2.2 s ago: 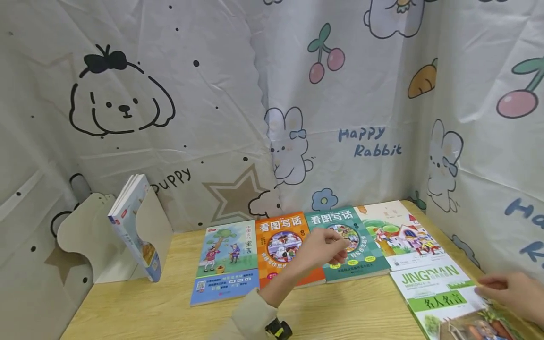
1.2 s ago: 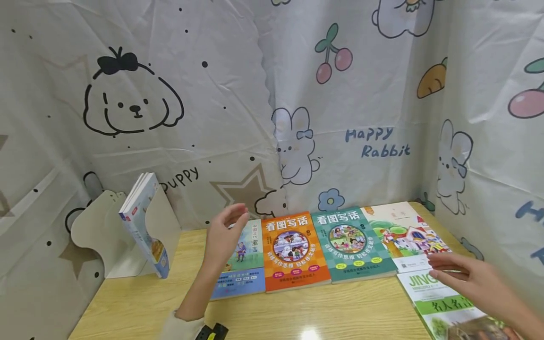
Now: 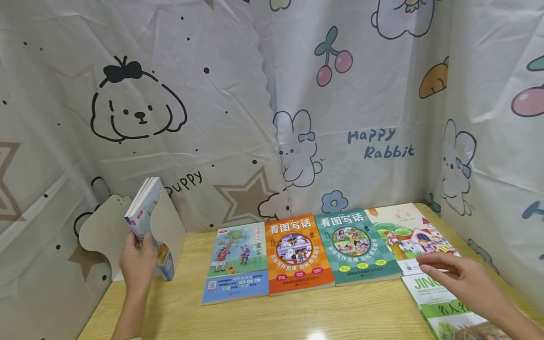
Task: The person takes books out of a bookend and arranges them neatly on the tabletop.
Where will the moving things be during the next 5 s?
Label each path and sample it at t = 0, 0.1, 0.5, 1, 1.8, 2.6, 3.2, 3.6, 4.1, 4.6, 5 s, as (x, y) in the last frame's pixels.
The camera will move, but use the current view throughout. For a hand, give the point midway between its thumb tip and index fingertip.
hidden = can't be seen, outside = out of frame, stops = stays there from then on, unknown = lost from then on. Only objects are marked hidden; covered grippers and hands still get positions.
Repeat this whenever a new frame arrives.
light blue Magic Brush (神笔马良) book: (141, 210) (141, 210) (141, 211) (138, 218) (136, 231) (119, 220) (97, 208) (76, 195) (72, 178) (109, 177) (152, 187)
left hand: (141, 229) (143, 231) (145, 235) (149, 242) (140, 249) (111, 240) (82, 228) (64, 222) (52, 211) (87, 205) (128, 208)

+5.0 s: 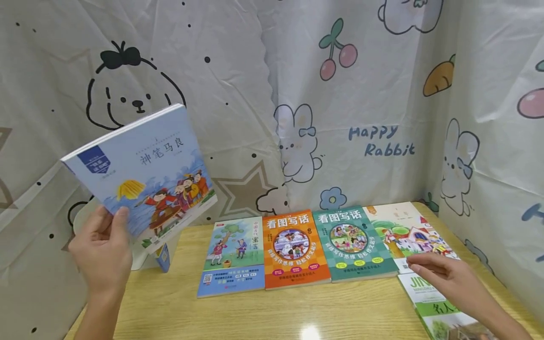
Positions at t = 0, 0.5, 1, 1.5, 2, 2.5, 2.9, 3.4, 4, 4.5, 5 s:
light blue Magic Brush (神笔马良) book: (148, 178) (203, 191) (244, 205) (283, 221) (326, 236) (350, 250) (354, 253) (355, 263) (362, 276) (369, 290) (375, 298)
left hand: (123, 199) (174, 210) (213, 221) (249, 229) (284, 240) (306, 248) (310, 251) (311, 265) (312, 281) (323, 290) (332, 303)
right hand: (397, 258) (392, 255) (389, 254) (386, 253) (379, 252) (371, 255) (372, 255) (382, 268) (389, 278) (394, 291) (401, 303)

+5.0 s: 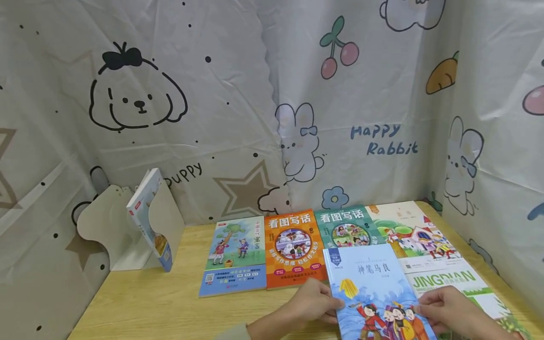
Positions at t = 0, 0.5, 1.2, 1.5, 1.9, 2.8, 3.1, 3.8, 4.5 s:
light blue Magic Brush (神笔马良) book: (377, 298) (379, 304) (381, 310) (381, 310) (381, 311) (382, 316) stops
left hand: (333, 303) (338, 309) (340, 314) (340, 315) (341, 317) (341, 322) (343, 321) (343, 324) (299, 284)
right hand: (403, 304) (413, 311) (414, 314) (419, 316) (417, 317) (419, 321) (420, 323) (423, 326) (417, 326)

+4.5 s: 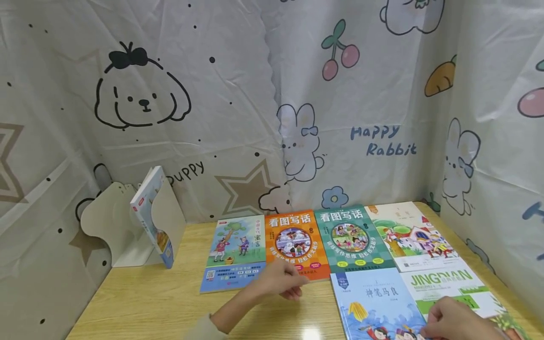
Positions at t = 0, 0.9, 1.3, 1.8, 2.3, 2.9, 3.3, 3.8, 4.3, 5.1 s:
Aesop's Fables book with bird cover: (152, 217) (152, 217) (152, 217) (153, 218) (152, 219) (148, 218) (137, 214) (124, 203) (109, 192) (103, 176)
left hand: (299, 281) (187, 231) (145, 222) (141, 220) (148, 224) (148, 229) (136, 228) (122, 221) (106, 218) (101, 210)
right hand: (415, 324) (396, 306) (392, 302) (392, 299) (393, 296) (394, 296) (391, 293) stops

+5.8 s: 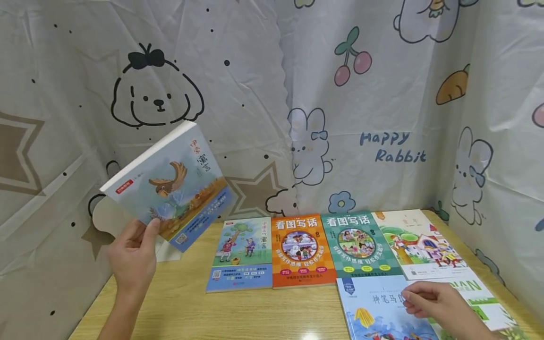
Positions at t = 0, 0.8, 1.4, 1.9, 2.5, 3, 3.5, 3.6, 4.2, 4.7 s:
Aesop's Fables book with bird cover: (173, 188) (252, 216) (296, 239) (307, 253) (310, 259) (308, 270) (308, 283) (307, 286) (308, 302) (308, 313)
left hand: (156, 224) (226, 237) (258, 256) (269, 264) (269, 268) (256, 277) (258, 284) (258, 285) (270, 297) (268, 310)
right hand: (392, 290) (375, 273) (361, 261) (346, 256) (339, 255) (337, 264) (336, 279) (335, 281) (335, 300) (337, 314)

